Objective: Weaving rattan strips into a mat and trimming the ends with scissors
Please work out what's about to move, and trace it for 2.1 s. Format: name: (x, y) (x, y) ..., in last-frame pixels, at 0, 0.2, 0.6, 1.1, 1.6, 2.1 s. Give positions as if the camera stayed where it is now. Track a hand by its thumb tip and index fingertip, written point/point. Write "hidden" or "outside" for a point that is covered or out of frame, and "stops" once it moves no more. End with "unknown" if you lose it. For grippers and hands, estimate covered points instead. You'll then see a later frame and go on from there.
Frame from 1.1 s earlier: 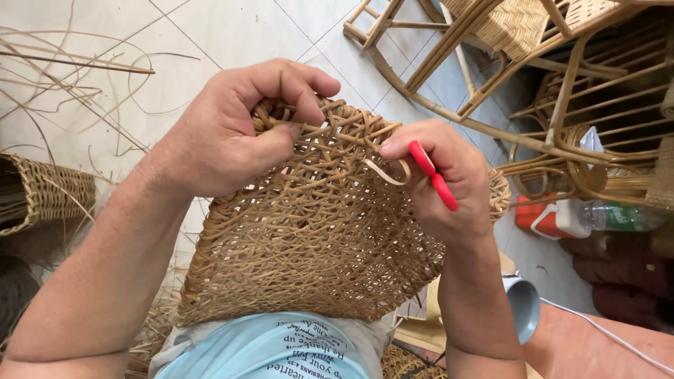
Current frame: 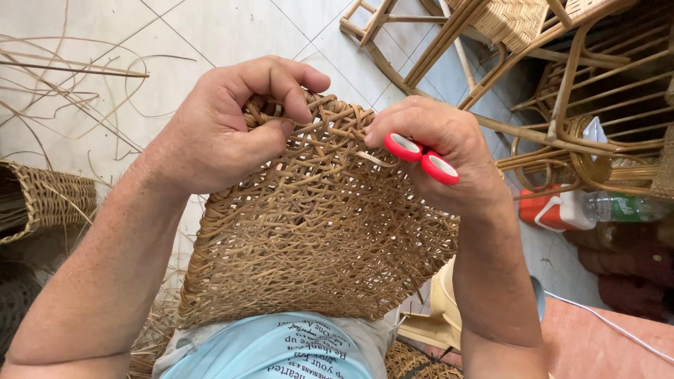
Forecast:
red-handled scissors: (422, 157) (420, 150) (400, 168) (393, 170) (376, 184) (377, 182)
thin pale rattan strip: (373, 159) (371, 156) (365, 157) (357, 155) stops
right hand: (388, 147)/(372, 141) (389, 142)/(369, 138) (374, 159)/(377, 144) (366, 160)/(380, 157) (355, 151)/(368, 153) (356, 159)/(363, 142)

